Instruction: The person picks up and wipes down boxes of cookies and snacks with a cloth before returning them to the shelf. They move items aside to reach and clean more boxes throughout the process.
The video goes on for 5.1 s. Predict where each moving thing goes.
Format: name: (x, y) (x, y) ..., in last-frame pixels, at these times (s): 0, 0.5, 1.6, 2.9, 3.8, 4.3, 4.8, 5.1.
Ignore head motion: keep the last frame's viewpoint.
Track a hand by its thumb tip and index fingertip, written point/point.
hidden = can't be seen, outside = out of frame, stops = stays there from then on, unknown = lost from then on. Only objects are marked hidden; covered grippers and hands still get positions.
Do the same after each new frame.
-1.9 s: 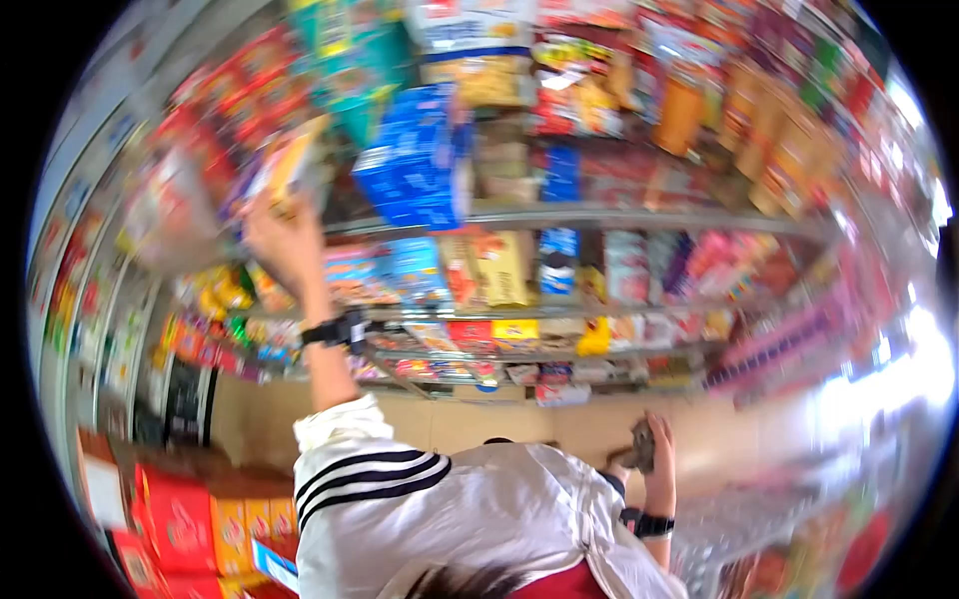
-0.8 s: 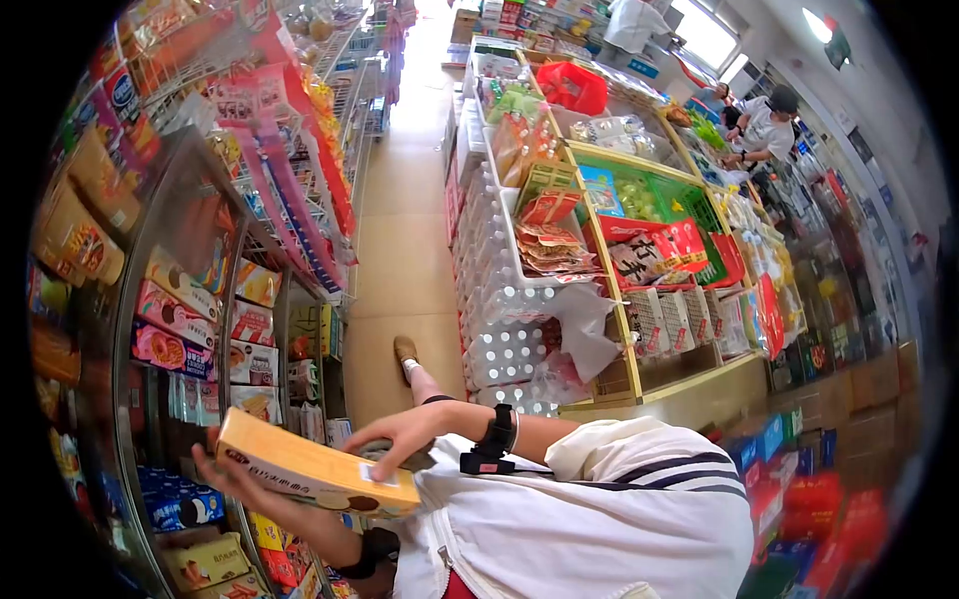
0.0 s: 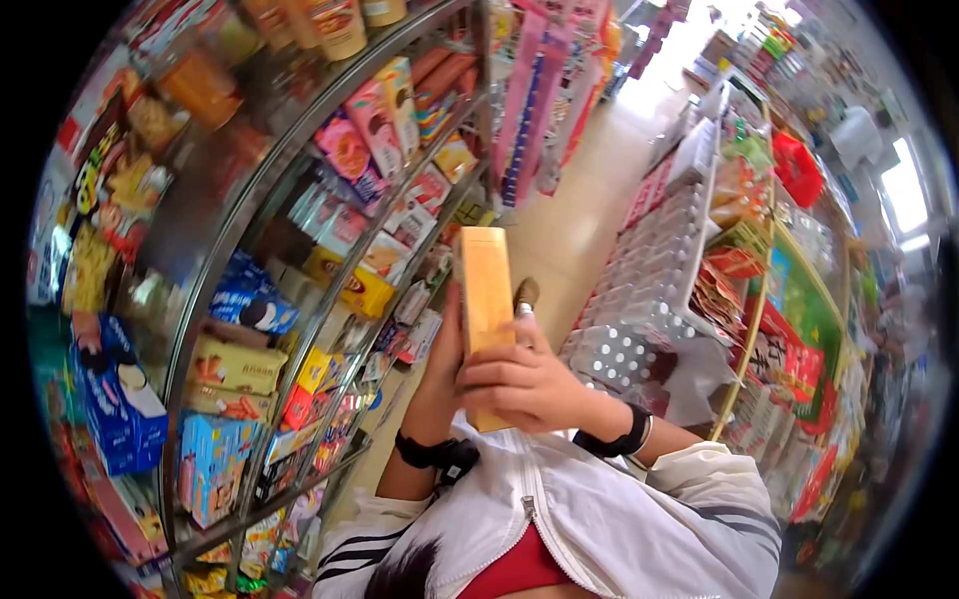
yellow and white cookie box: (487, 317) (468, 336) (510, 344) (472, 348) (480, 355) (346, 344) (241, 254) (220, 194)
grey cleaning cloth: (559, 307) (558, 240) (520, 224) (558, 244) (508, 273) (451, 393) (342, 258) (286, 175)
left hand: (448, 283)/(510, 286) (436, 298)/(485, 294) (470, 312)/(510, 309) (437, 316)/(499, 318) (465, 341)/(458, 312) (313, 373)/(278, 334) (173, 517)/(160, 509) (141, 548)/(142, 577)
right hand: (492, 399)/(465, 401) (563, 219)/(552, 202) (516, 224)/(499, 207) (550, 230)/(540, 209) (497, 246)/(487, 233) (429, 411)/(385, 343) (312, 275)/(290, 244) (264, 198)/(241, 159)

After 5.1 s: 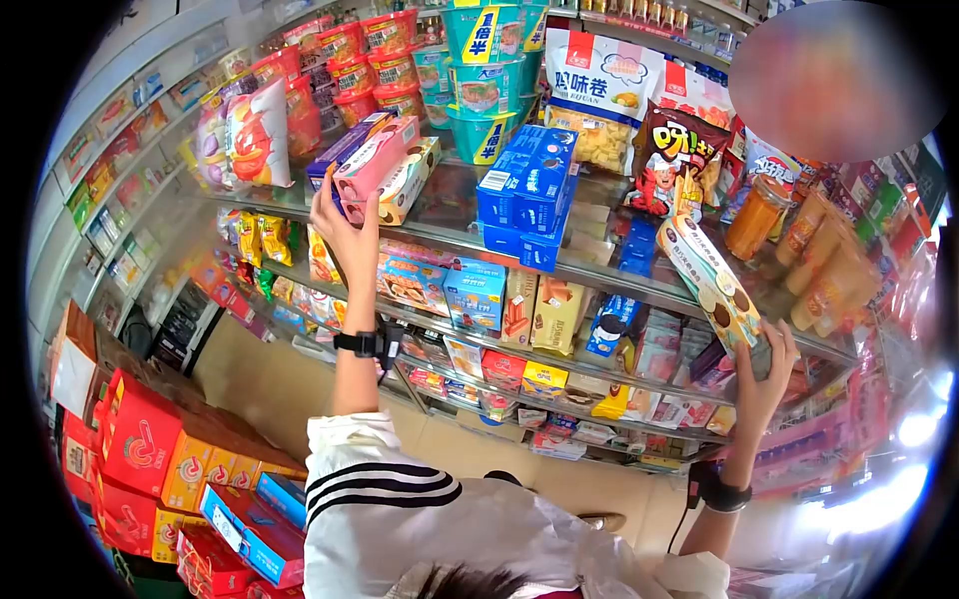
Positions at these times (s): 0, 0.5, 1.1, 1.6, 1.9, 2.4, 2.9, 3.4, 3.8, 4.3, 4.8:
pink cookie box: (376, 162) (341, 170) (714, 436) (686, 428) (690, 417) (712, 458) (701, 478) (685, 500) (681, 483) (670, 505) (662, 480)
grey cleaning cloth: (763, 356) (750, 407) (696, 507) (702, 489) (713, 472) (760, 477) (803, 479) (772, 477) (755, 493) (764, 468) (702, 509)
left hand: (372, 194)/(330, 179) (354, 159)/(320, 152) (644, 533)/(672, 530) (677, 414)/(695, 430) (683, 398)/(712, 415) (691, 430)/(705, 453) (703, 462)/(711, 470) (699, 470)/(709, 473) (687, 457)/(702, 483) (680, 475)/(685, 508) (664, 453)/(682, 487)
right hand: (745, 345)/(764, 323) (742, 393)/(761, 378) (714, 476)/(681, 437) (714, 461)/(742, 443) (703, 462)/(734, 436) (663, 503)/(669, 484) (807, 474)/(828, 464) (748, 487)/(757, 462) (753, 500)/(778, 479) (745, 482)/(755, 459) (710, 513)/(731, 491)

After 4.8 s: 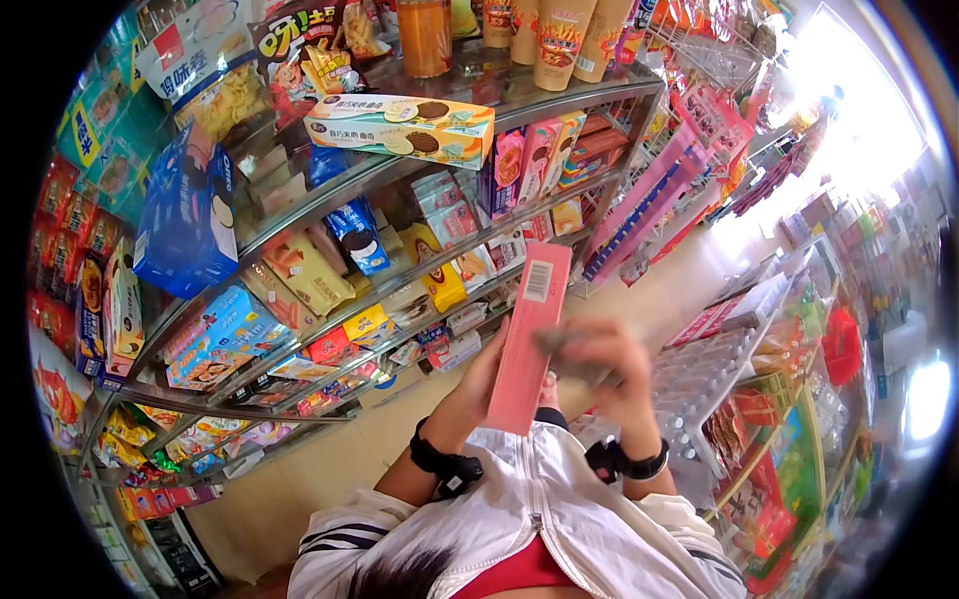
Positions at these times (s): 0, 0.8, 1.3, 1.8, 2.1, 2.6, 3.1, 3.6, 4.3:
yellow and white cookie box: (402, 129) (402, 129) (402, 129) (402, 129) (402, 129) (387, 117) (384, 123) (390, 130) (453, 103)
pink cookie box: (527, 338) (408, 295) (393, 204) (382, 171) (375, 160) (347, 162) (327, 162) (339, 167) (417, 135)
grey cleaning cloth: (577, 356) (528, 361) (519, 269) (500, 223) (497, 210) (449, 229) (458, 208) (438, 272) (493, 235)
left hand: (497, 320)/(549, 334) (388, 296)/(445, 283) (380, 235)/(398, 202) (363, 234)/(331, 204) (380, 223)/(335, 182) (401, 213)/(331, 157) (425, 220)/(363, 156) (390, 202)/(368, 164) (440, 152)/(412, 113)
right hand: (595, 350)/(592, 318) (544, 347)/(533, 310) (476, 268)/(495, 210) (455, 217)/(485, 171) (457, 199)/(488, 152) (415, 220)/(445, 166) (426, 177)/(448, 131) (393, 265)/(447, 161) (477, 179)/(514, 133)

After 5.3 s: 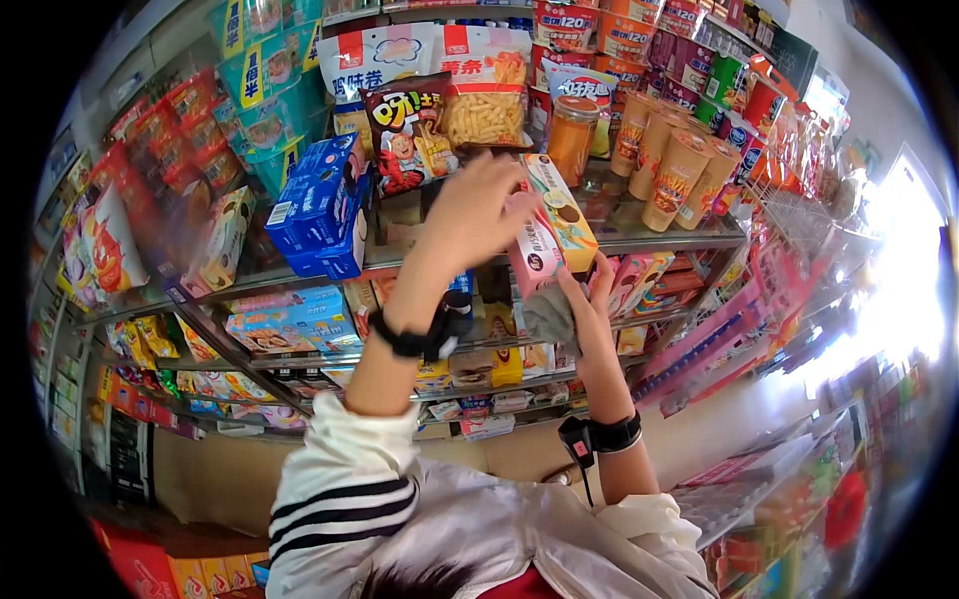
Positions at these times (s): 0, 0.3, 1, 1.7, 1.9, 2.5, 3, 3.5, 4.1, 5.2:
yellow and white cookie box: (559, 211) (557, 204) (588, 261) (599, 199) (569, 194) (554, 185) stops
pink cookie box: (533, 247) (519, 217) (515, 186) stops
purple Saucecore cookie box: (180, 243) (180, 243) (180, 243) (180, 243) (180, 243) (180, 243) (180, 243) (180, 243) (180, 228) (549, 282)
grey cleaning cloth: (548, 316) (570, 306) (669, 362) (633, 299) (607, 273) (577, 272) (575, 274) (568, 279) (571, 280) (619, 350)
left hand: (532, 198)/(521, 167) (529, 281)/(539, 238) (544, 285)/(507, 180) (547, 269)/(539, 236) (514, 246)/(526, 217) (539, 251)/(498, 197) (539, 249)/(498, 196) (486, 247)/(447, 206) (177, 247)/(148, 265) (441, 242)/(462, 213)
right hand: (564, 266)/(594, 248) (579, 253)/(600, 226) (690, 324)/(660, 287) (608, 260)/(593, 199) (582, 227)/(561, 182) (558, 260)/(566, 207) (559, 251)/(564, 213) (565, 246)/(564, 222) (583, 231)/(565, 224) (641, 296)/(636, 251)

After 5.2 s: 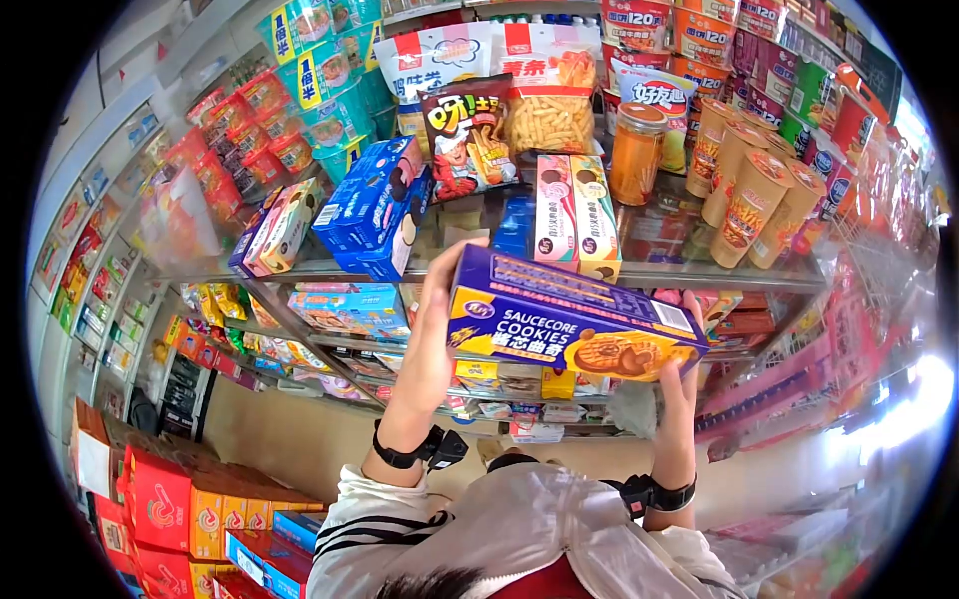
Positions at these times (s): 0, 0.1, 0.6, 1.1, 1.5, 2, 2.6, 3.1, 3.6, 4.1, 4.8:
purple Saucecore cookie box: (575, 317) (591, 312) (509, 341) (593, 409) (564, 357) (587, 348) (610, 381) (612, 340) (624, 372) (598, 333) (579, 354)
grey cleaning cloth: (634, 407) (642, 405) (660, 401) (657, 301) (625, 411) (660, 391) (709, 327) (660, 389) (657, 382) (654, 374) (640, 437)
left hand: (433, 275)/(474, 239) (452, 265)/(491, 228) (444, 267)/(528, 267) (574, 328)/(630, 357) (527, 285)/(586, 280) (535, 291)/(604, 300) (579, 334)/(585, 313) (565, 302)/(609, 302) (605, 330)/(622, 314) (576, 320)/(595, 303) (545, 321)/(617, 334)
right hand: (667, 354)/(683, 294) (679, 352)/(695, 302) (655, 429)/(651, 369) (642, 299)/(650, 280) (597, 428)/(607, 409) (632, 395)/(649, 378) (693, 309)/(703, 299) (624, 397)/(649, 348) (625, 398)/(617, 386) (629, 387)/(640, 364) (616, 464)/(606, 471)

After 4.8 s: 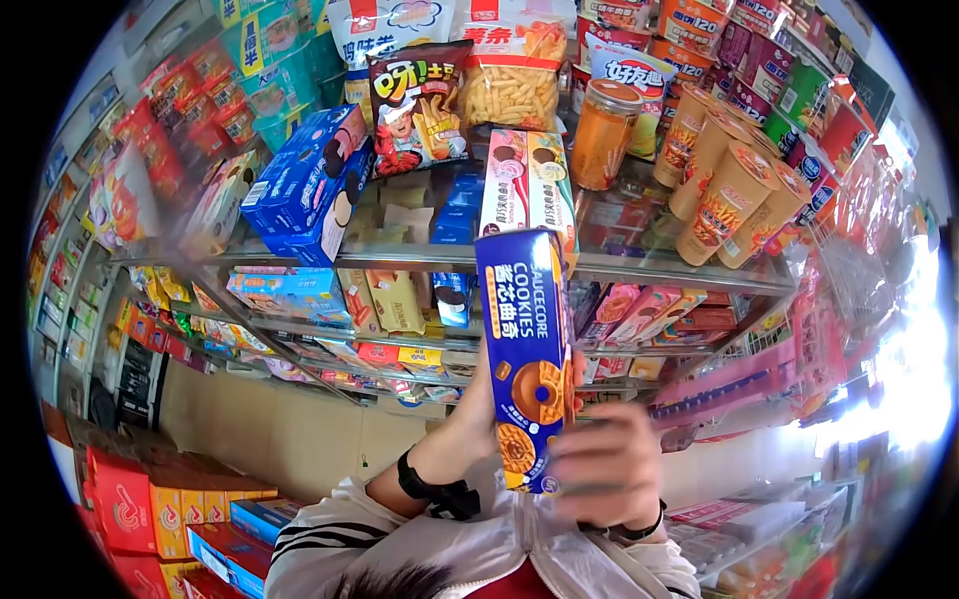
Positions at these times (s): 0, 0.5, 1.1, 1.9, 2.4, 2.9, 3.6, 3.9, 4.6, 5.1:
yellow and white cookie box: (550, 183) (550, 183) (550, 183) (550, 183) (550, 183) (550, 183) (550, 183) (550, 183) (549, 204) (557, 209)
purple Saucecore cookie box: (526, 356) (586, 385) (615, 341) (605, 347) (575, 335) (549, 318) (379, 104) (415, 188) (448, 202) (458, 203)
grey cleaning cloth: (592, 464) (704, 393) (603, 446) (602, 449) (587, 439) (583, 423) (574, 438) (571, 439) (574, 309) (591, 328)
dark brown potato snack bag: (420, 108) (420, 108) (420, 108) (434, 47) (302, 59) (284, 67) stops
left hand: (487, 319)/(569, 337) (537, 364)/(558, 341) (489, 176)/(454, 133) (434, 86)/(386, 21) (307, 26)/(243, 1) (480, 141)/(466, 50) (358, 134)/(275, 99) (430, 208)/(358, 194) (467, 265)/(447, 196) (459, 265)/(418, 207)
right hand: (564, 492)/(553, 502) (715, 388)/(734, 367) (558, 463)/(575, 401) (560, 468)/(572, 408) (552, 457)/(553, 394) (546, 439)/(553, 376) (610, 417)/(556, 400) (589, 420)/(545, 404) (555, 285)/(585, 221) (569, 293)/(594, 231)

